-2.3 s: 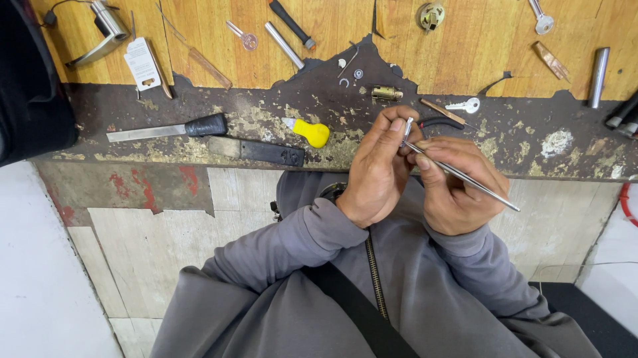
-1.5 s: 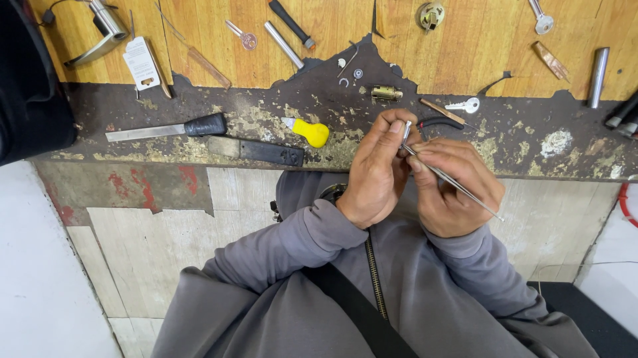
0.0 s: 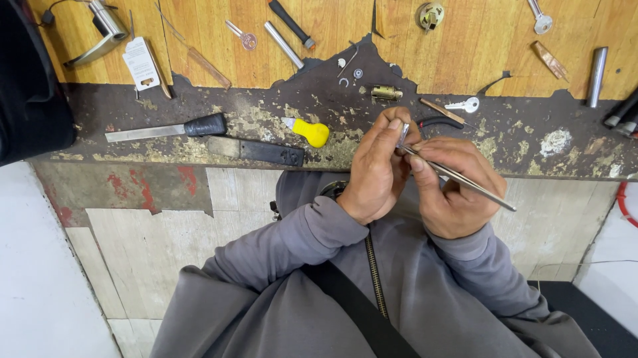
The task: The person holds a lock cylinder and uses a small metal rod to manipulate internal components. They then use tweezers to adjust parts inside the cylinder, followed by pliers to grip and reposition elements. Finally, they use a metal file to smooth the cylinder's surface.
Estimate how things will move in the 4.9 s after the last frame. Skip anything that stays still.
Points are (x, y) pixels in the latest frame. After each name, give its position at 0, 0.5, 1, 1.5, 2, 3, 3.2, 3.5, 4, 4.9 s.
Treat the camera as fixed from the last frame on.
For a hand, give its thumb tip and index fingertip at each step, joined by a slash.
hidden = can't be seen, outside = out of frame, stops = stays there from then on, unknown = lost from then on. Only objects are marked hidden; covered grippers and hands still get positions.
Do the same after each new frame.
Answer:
small silver lock cylinder: (402, 137) (387, 124) (357, 125) (365, 128) (385, 132) (383, 132) (388, 131) (393, 132) (399, 134) (393, 134)
steel tweezers: (459, 177) (491, 108) (468, 106) stops
small black-handled pliers: (435, 122) (435, 122) (431, 141) (435, 164) (403, 187) (446, 147) (473, 141) (461, 155) (465, 151) (446, 148)
left hand: (395, 124)/(410, 119) (382, 118)/(392, 112) (353, 119)/(363, 108) (358, 122)/(371, 108) (378, 120)/(388, 117) (376, 122)/(384, 120) (380, 122)/(387, 122) (385, 121)/(391, 121) stops
right hand: (412, 149)/(422, 153) (500, 113)/(500, 103) (415, 156)/(438, 137) (462, 157)/(461, 153) (444, 158)/(454, 133) (451, 162)/(459, 137) (495, 141)/(480, 115) (483, 128)/(486, 124) (485, 130)/(493, 127) (483, 122)/(508, 135)

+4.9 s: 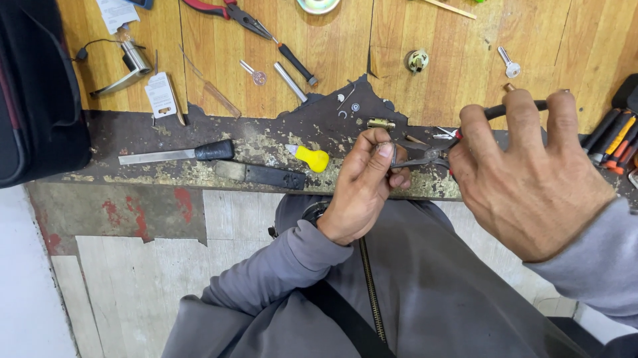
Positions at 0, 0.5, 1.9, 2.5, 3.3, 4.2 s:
small silver lock cylinder: (393, 155) (393, 154) (326, 150) (325, 144) (305, 131) (313, 126)
small black-handled pliers: (441, 155) (437, 154) (551, 132) (522, 129) (542, 118) (542, 118)
left hand: (386, 147)/(388, 146) (386, 147)/(389, 147) (326, 145)/(331, 141) (328, 151)/(330, 137) (296, 130)/(307, 121) (310, 131)/(309, 110)
right hand: (470, 144)/(491, 155) (471, 148)/(493, 158) (522, 140)/(547, 143) (488, 129)/(514, 137) (491, 119)/(494, 115) (470, 137)/(468, 133)

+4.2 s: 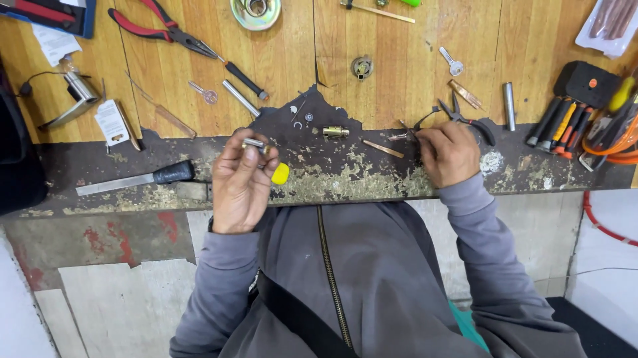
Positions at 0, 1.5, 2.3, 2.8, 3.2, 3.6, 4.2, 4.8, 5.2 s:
small silver lock cylinder: (255, 145) (319, 139) (336, 158) (329, 168) (334, 171) (335, 173) (307, 166) (321, 165) hidden
silver key: (404, 136) (353, 157) (357, 155) (357, 170) (357, 173) (359, 174) (391, 143) (383, 144) (376, 149)
left hand: (252, 151)/(250, 130) (312, 144)/(310, 118) (339, 158)/(337, 144) (339, 176)/(341, 157) (344, 178)/(346, 163) (344, 181)/(348, 168) (321, 175)/(322, 159) (322, 174)/(318, 164) (334, 171)/(324, 150)
right hand: (422, 138)/(420, 135) (365, 165)/(371, 159) (356, 152)/(354, 164) (347, 167)/(349, 161) (352, 172)/(345, 168) (354, 173)/(351, 169) (399, 145)/(401, 139) (392, 145)/(394, 137) (384, 154)/(390, 151)

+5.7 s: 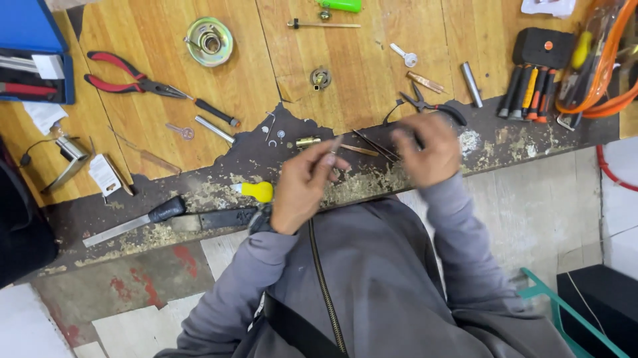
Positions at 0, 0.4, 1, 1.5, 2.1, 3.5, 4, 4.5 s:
silver key: (334, 146) (246, 147) (217, 176) (210, 189) (129, 238) (170, 244) stops
flat metal file with black handle: (135, 223) (135, 223) (135, 223) (135, 223) (135, 223) (174, 234) (152, 234) (200, 232)
flat dark rectangular bar: (214, 220) (214, 220) (214, 220) (214, 220) (184, 235) (136, 292) stops
yellow plastic pry tool: (256, 191) (256, 191) (256, 191) (256, 191) (256, 191) (256, 191) (265, 194) (274, 198)
left hand: (331, 158)/(338, 142) (238, 156)/(250, 142) (211, 188)/(217, 174) (201, 198)/(208, 185) (131, 249)/(133, 240) (170, 244)/(167, 242) stops
right hand: (393, 128)/(399, 121) (391, 142)/(392, 137) (279, 176)/(277, 167) (246, 179)/(239, 165) (222, 233)/(214, 219) (223, 237)/(201, 226) (206, 233)/(184, 222) (250, 236)/(230, 225)

